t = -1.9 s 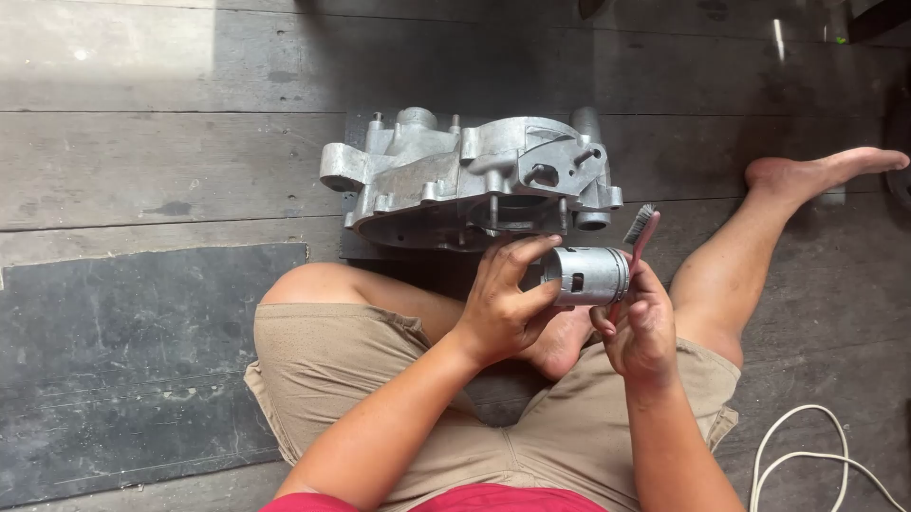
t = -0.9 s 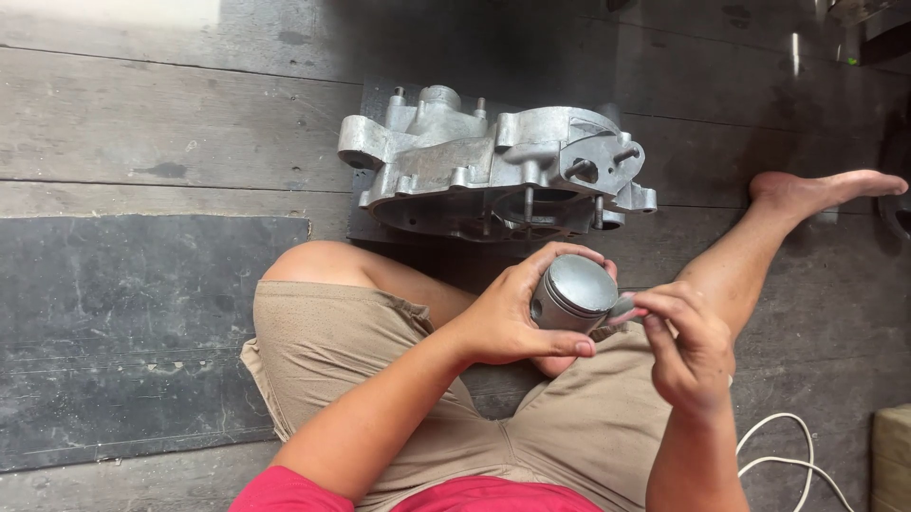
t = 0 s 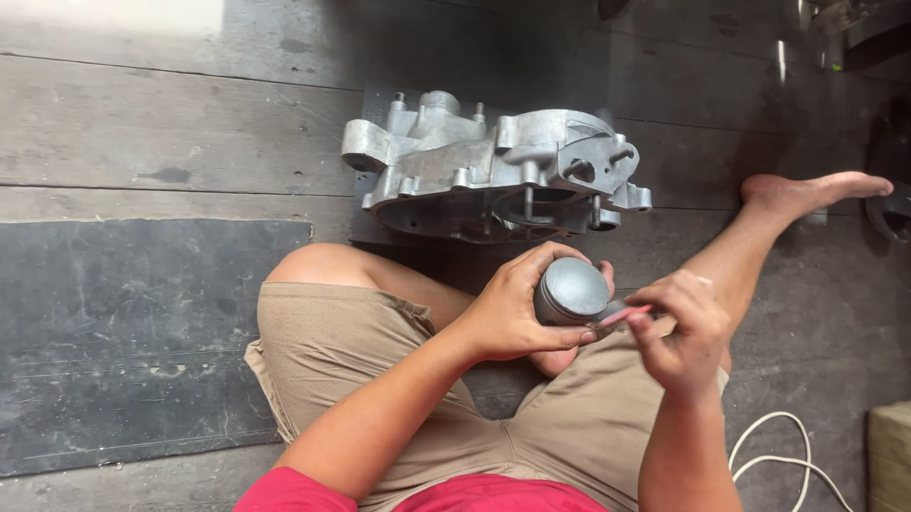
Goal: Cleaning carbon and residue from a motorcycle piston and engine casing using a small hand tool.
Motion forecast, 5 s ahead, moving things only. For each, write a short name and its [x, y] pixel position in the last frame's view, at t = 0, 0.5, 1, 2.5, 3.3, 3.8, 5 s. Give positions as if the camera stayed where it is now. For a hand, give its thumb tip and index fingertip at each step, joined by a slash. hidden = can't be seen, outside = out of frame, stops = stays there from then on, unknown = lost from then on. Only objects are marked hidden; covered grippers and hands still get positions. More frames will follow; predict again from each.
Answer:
silver metal piston: [571, 293] [581, 296] [580, 294] [578, 299] [576, 305] [566, 314] [573, 300]
red toothbrush: [626, 313] [627, 326] [646, 309] [633, 315] [632, 326] [640, 301] [638, 300]
left hand: [587, 341]/[586, 266] [585, 337]/[589, 262] [601, 341]/[591, 263] [594, 347]/[600, 276] [597, 363]/[613, 287] [565, 315]/[603, 285] [568, 298]/[584, 256]
right hand: [623, 317]/[624, 302] [617, 328]/[630, 310] [640, 309]/[651, 304] [626, 318]/[625, 301] [626, 330]/[622, 311] [635, 306]/[640, 295] [629, 303]/[633, 297]

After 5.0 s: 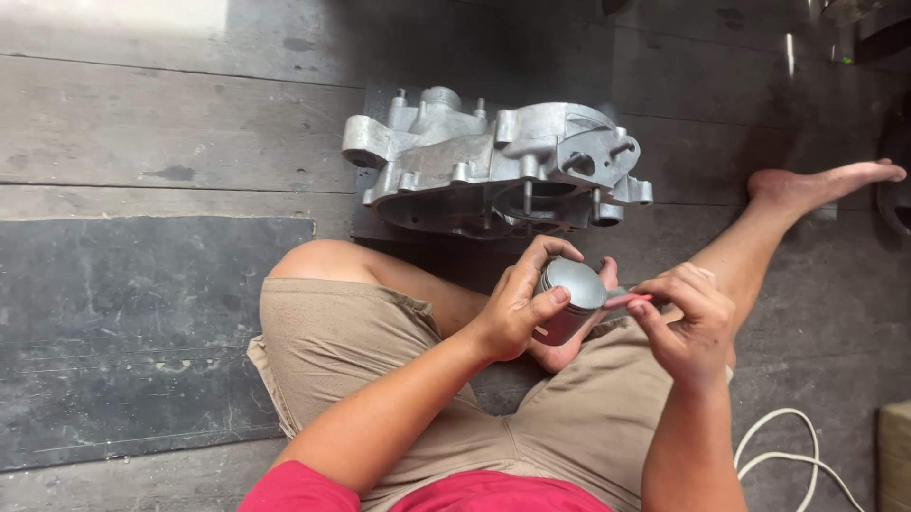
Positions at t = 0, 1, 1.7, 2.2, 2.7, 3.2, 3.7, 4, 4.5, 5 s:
red toothbrush: [635, 299] [607, 315] [624, 298] [609, 315] [625, 304] [629, 289] [611, 313] [611, 310] [609, 317] [621, 295]
left hand: [564, 297]/[581, 256] [569, 298]/[589, 246] [559, 291]/[590, 250] [573, 301]/[590, 246] [583, 316]/[592, 250] [571, 298]/[587, 244] [575, 306]/[580, 237] [556, 291]/[580, 238] [555, 289]/[578, 240] [560, 282]/[583, 242]
right hand: [625, 301]/[630, 296] [595, 316]/[601, 307] [615, 300]/[619, 296] [602, 315]/[602, 306] [618, 309]/[615, 303] [627, 290]/[622, 292] [600, 316]/[599, 307] [603, 314]/[602, 307] [600, 320]/[602, 311] [617, 297]/[620, 293]

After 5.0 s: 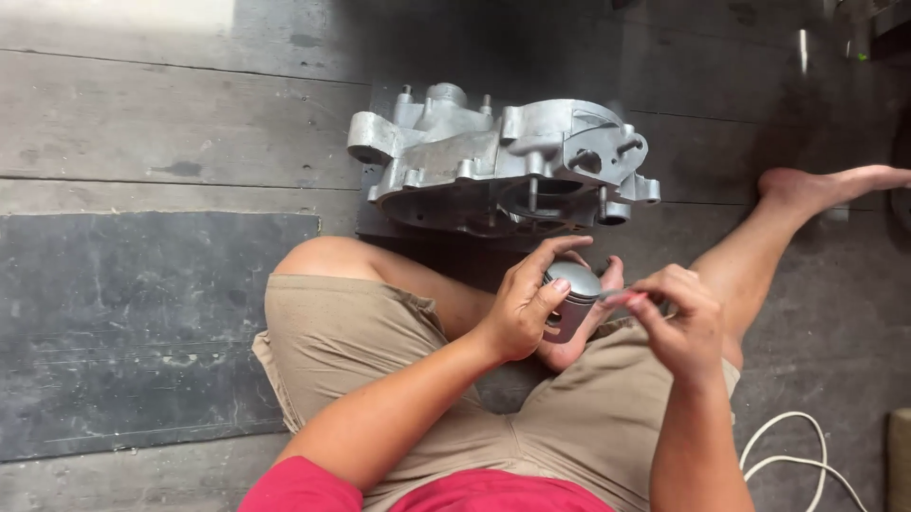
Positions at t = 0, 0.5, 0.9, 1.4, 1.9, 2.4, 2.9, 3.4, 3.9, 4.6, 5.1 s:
red toothbrush: [628, 296] [631, 294] [618, 312] [626, 311] [628, 306] [631, 300] [631, 289] [637, 288] [616, 317] [614, 316] [629, 297]
left hand: [564, 285]/[587, 243] [577, 301]/[589, 253] [569, 296]/[591, 246] [579, 314]/[591, 251] [578, 313]/[592, 254] [568, 309]/[591, 248] [574, 312]/[588, 251] [564, 314]/[588, 239] [568, 318]/[580, 238] [552, 307]/[576, 235] [570, 324]/[581, 241]
right hand: [623, 298]/[627, 293] [620, 306]/[623, 300] [609, 316]/[609, 306] [625, 314]/[627, 308] [623, 306]/[631, 302] [623, 300]/[635, 295] [628, 289]/[636, 289] [629, 309]/[629, 296] [608, 322]/[607, 309] [605, 322]/[607, 312] [627, 298]/[636, 296]

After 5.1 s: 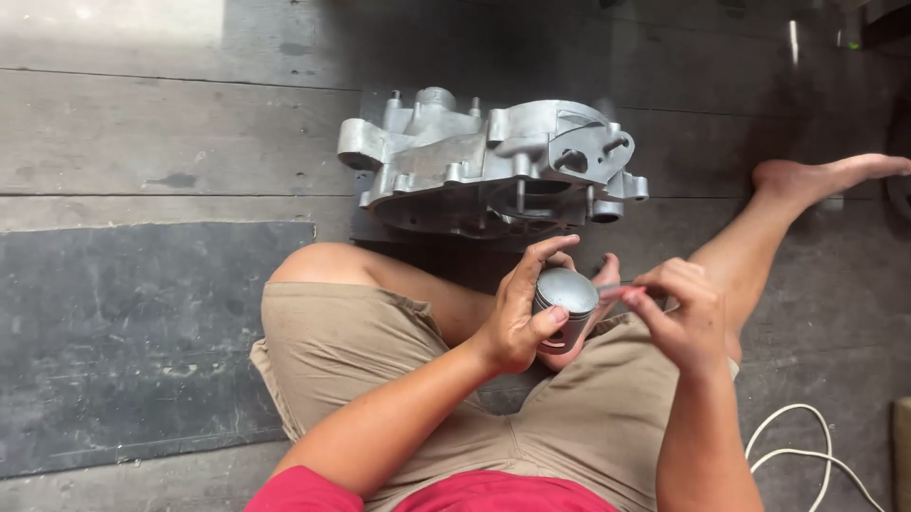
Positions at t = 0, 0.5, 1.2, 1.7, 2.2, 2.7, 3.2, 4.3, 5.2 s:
silver metal piston: [565, 304] [571, 294] [583, 324] [576, 316] [569, 315] [570, 312] [569, 308] [567, 305] [565, 301]
red toothbrush: [625, 290] [624, 311] [614, 327] [604, 327] [593, 320] [583, 327] [592, 312] [591, 303] [581, 322]
left hand: [566, 318]/[576, 235] [595, 330]/[583, 234] [603, 382]/[617, 280] [594, 374]/[594, 294] [583, 353]/[587, 292] [581, 349]/[586, 293] [582, 350]/[586, 289] [577, 343]/[583, 286] [581, 337]/[580, 280]
right hand: [622, 292]/[631, 290] [623, 313]/[626, 302] [608, 327]/[617, 324] [607, 323]/[623, 323] [594, 319]/[615, 320] [581, 324]/[603, 324] [596, 308]/[614, 312] [589, 304]/[609, 307] [578, 319]/[601, 324]

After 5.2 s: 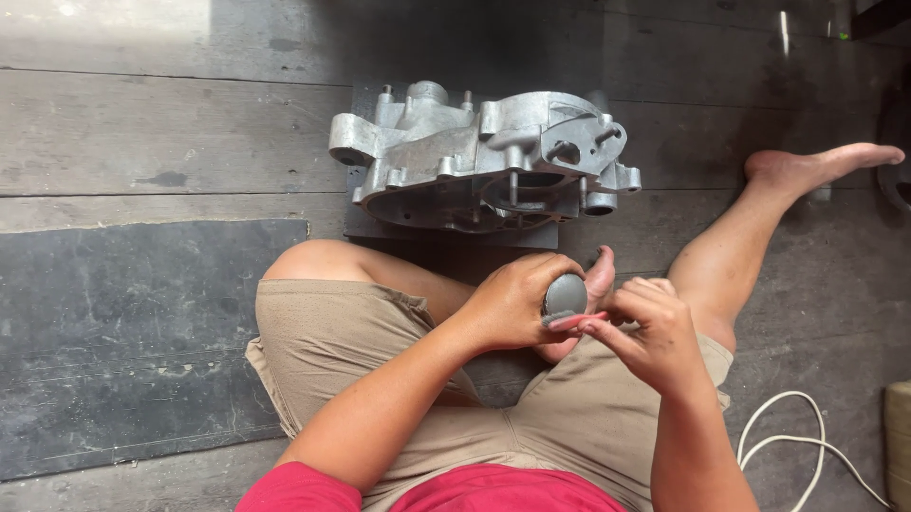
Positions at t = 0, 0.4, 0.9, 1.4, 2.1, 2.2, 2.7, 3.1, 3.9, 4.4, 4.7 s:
red toothbrush: [579, 320] [610, 290] [578, 321] [593, 287] [588, 303] [585, 305] [585, 307] [597, 307] [586, 312] [574, 314] [576, 311]
right hand: [576, 317]/[599, 322] [611, 290]/[624, 300] [573, 320]/[592, 321] [592, 288]/[607, 293] [583, 302]/[600, 305] [579, 304]/[596, 306] [578, 308]/[593, 310] [590, 307]/[605, 310] [580, 311]/[602, 312] [571, 314]/[596, 320] [577, 305]/[598, 309]

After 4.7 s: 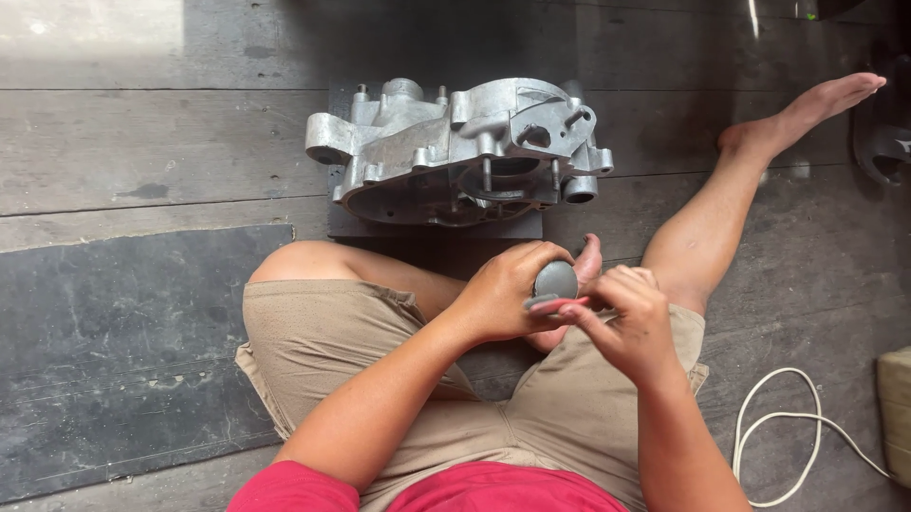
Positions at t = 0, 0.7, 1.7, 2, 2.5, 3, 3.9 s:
red toothbrush: [561, 304] [580, 278] [579, 288] [583, 292] [576, 293] [578, 286] [582, 272]
right hand: [561, 298]/[583, 301] [575, 280]/[593, 287] [572, 292]/[581, 291] [572, 295]/[584, 296] [567, 294]/[576, 295] [571, 288]/[580, 292] [589, 278]/[598, 285]

